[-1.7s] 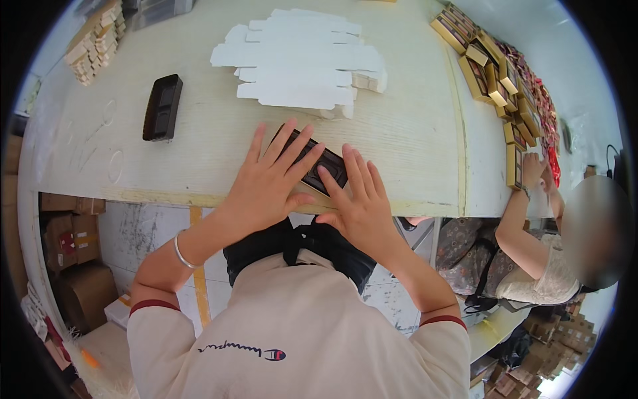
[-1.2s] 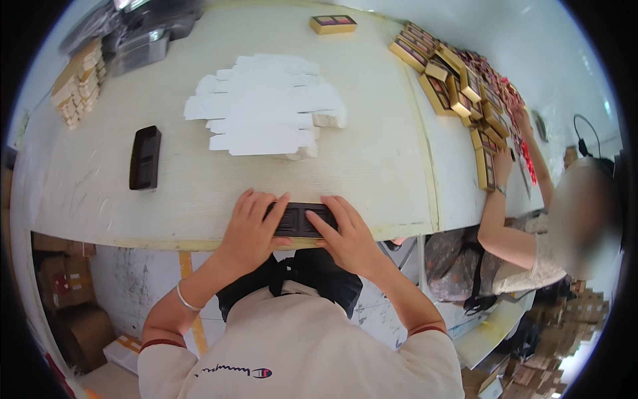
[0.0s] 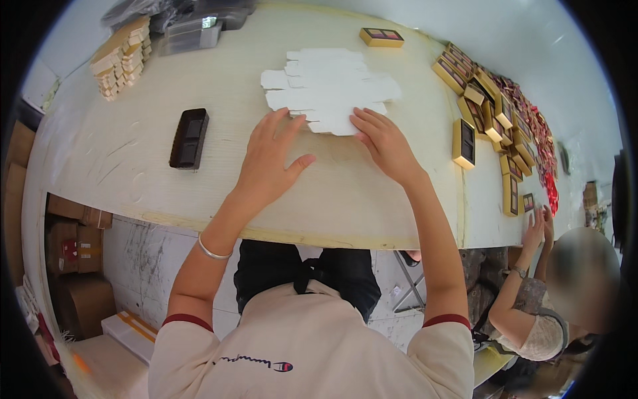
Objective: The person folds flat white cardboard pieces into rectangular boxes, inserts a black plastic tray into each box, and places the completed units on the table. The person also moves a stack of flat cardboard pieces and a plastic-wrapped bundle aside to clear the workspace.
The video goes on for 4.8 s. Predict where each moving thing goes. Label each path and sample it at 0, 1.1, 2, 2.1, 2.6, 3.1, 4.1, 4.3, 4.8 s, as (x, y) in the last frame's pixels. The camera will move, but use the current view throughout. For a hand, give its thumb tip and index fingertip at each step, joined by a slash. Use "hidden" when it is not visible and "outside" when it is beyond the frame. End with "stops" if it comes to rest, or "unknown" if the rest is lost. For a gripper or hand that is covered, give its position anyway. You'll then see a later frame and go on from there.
white and gold cardboard box blank: (324, 95) (352, 203) (352, 197) (355, 198) (363, 224) (346, 205) (342, 215) (346, 216) (345, 207)
left hand: (310, 156)/(301, 118) (333, 234)/(333, 222) (341, 215)/(341, 206) (344, 224)/(344, 210) (328, 227)/(324, 212) (349, 235)/(343, 214) (325, 237)/(331, 228) (337, 216)/(340, 202) (318, 214)/(341, 207)
right hand: (355, 138)/(355, 119) (377, 240)/(381, 231) (371, 218)/(371, 216) (372, 223)/(372, 221) (360, 282)/(365, 266) (366, 240)/(369, 234) (362, 237)/(357, 230) (362, 236)/(357, 230) (338, 257)/(340, 251)

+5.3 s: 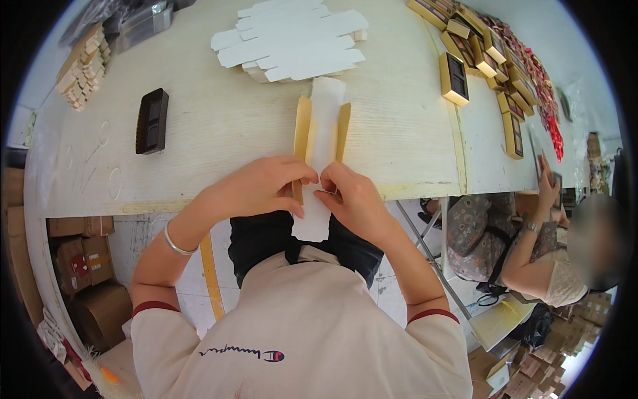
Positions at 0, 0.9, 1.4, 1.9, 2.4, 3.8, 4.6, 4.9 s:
white and gold cardboard box blank: (320, 155) (321, 145) (321, 144) (328, 144) (312, 164) (315, 151) (303, 170) (292, 159)
left hand: (303, 207)/(308, 187) (318, 188)/(317, 174) (319, 202)/(313, 191) (306, 183)/(316, 153) (301, 211)/(304, 189) (315, 201)/(311, 193) (291, 191)/(299, 139) (290, 185)/(280, 134)
right hand: (320, 194)/(326, 184) (332, 191)/(336, 176) (327, 202)/(327, 191) (340, 187)/(338, 170) (344, 203)/(335, 191) (329, 203)/(321, 187) (333, 194)/(320, 169) (328, 178)/(313, 132)

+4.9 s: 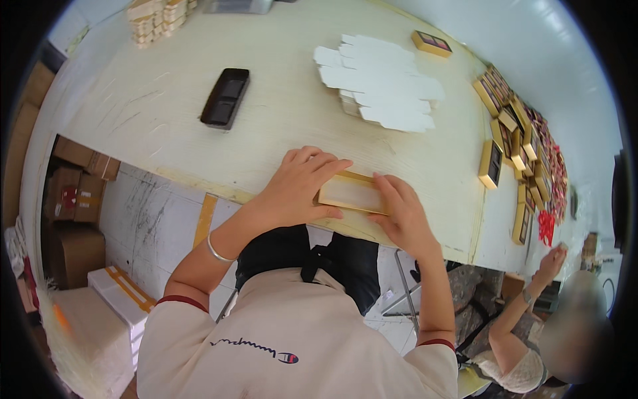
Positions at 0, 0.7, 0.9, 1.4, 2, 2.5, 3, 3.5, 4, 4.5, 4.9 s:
white and gold cardboard box blank: (349, 192) (335, 193) (336, 192) (334, 193) (345, 186) (356, 201) (347, 199) (354, 192) (377, 197) (486, 199) (482, 198)
black plastic tray: (225, 98) (247, 82) (264, 81) (258, 75) (399, 170) (361, 194) (353, 195) (358, 188) (380, 194) (489, 196) (488, 196)
stack of dark plastic trays: (225, 101) (247, 86) (265, 84) (259, 82) (249, 85) stops
white and gold cardboard box blank: hidden hidden hidden hidden hidden hidden hidden hidden hidden (384, 84) (385, 202)
left hand: (338, 213)/(348, 166) (339, 207)/(338, 169) (342, 210)/(339, 168) (343, 208)/(338, 166) (337, 207)/(340, 156) (327, 208)/(353, 167) (332, 218)/(358, 161) (332, 208)/(353, 162) (333, 212)/(353, 175) (376, 117)/(385, 106) (352, 239)/(361, 234)
right hand: (372, 218)/(377, 176) (248, 112)/(248, 114) (255, 109)/(260, 110) (246, 110)/(256, 103) (456, 158)/(436, 166) (391, 216)/(405, 191) (375, 233)/(370, 206) (369, 228)/(371, 197) (394, 224)/(402, 203) (448, 196)/(463, 179) (377, 258)/(387, 248)

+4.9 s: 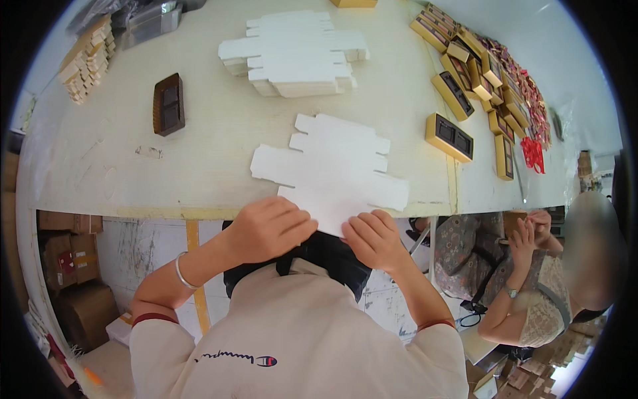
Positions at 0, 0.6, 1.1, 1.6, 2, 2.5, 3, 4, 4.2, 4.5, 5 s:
white and gold cardboard box blank: (330, 174) (326, 178) (328, 162) (302, 193) (304, 184) (307, 190) (297, 175) (302, 173) (299, 172) (303, 166) (300, 160)
left hand: (303, 223)/(311, 216) (309, 224)/(315, 211) (328, 219)/(327, 179) (288, 168)/(311, 148) (293, 156)/(307, 157) (295, 198)/(296, 186) (294, 200)/(287, 186) (297, 219)/(291, 210) (295, 217)/(288, 210) (294, 215)/(296, 206) (291, 201)/(293, 187)
right hand: (342, 234)/(348, 222) (344, 225)/(341, 209) (347, 200)/(344, 185) (343, 233)/(335, 216) (325, 202)/(324, 187) (315, 221)/(314, 209) (322, 186)/(316, 176) (303, 222)/(301, 210) (316, 234)/(302, 208) (311, 216)/(310, 193) (309, 212)/(304, 197)

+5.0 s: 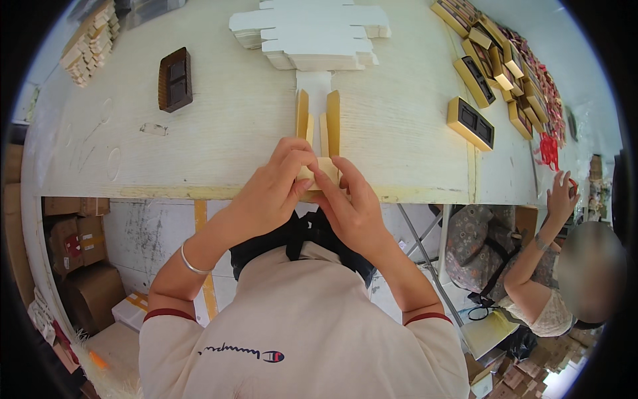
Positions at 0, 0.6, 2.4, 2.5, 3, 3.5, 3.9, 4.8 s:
white and gold cardboard box blank: (317, 138) (324, 155) (344, 16) (337, 7) (306, 16) (343, 41) (354, 42) (292, 31)
left hand: (306, 181)/(310, 167) (285, 191)/(282, 186) (305, 23)/(332, 23) (299, 30)/(329, 18) (265, 41)/(311, 20) (318, 69)/(331, 28) (329, 66)/(331, 22) (283, 86)/(272, 16)
right hand: (325, 194)/(321, 178) (348, 177)/(346, 156) (314, 79)/(303, 68) (315, 84)/(311, 72) (301, 97)/(303, 82) (309, 104)/(308, 84) (315, 101)/(313, 77) (313, 99)/(310, 79)

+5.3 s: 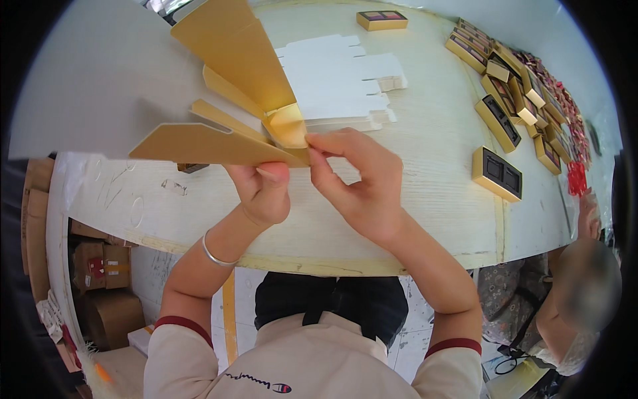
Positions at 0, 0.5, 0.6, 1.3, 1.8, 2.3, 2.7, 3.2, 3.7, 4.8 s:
white and gold cardboard box blank: (214, 115) (203, 128) (188, 127) (274, 90) (284, 86) (307, 82) (301, 81) (349, 99) (352, 97) (331, 80)
left hand: (266, 175)/(241, 99) (265, 186)/(257, 92) (248, 204)/(237, 91) (222, 131)/(297, 88) (228, 118)/(320, 83) (259, 109)/(321, 88) (251, 117)/(300, 72) (292, 138)/(320, 77) (342, 146)/(343, 94) (326, 126)/(325, 87)
right hand: (309, 164)/(311, 145) (312, 164)/(309, 142) (313, 156)/(309, 136) (306, 180)/(296, 163) (312, 178)/(297, 160) (312, 174)/(300, 162) (314, 181)/(303, 159) (320, 166)/(308, 149) (333, 151)/(324, 129) (346, 142)/(360, 122)

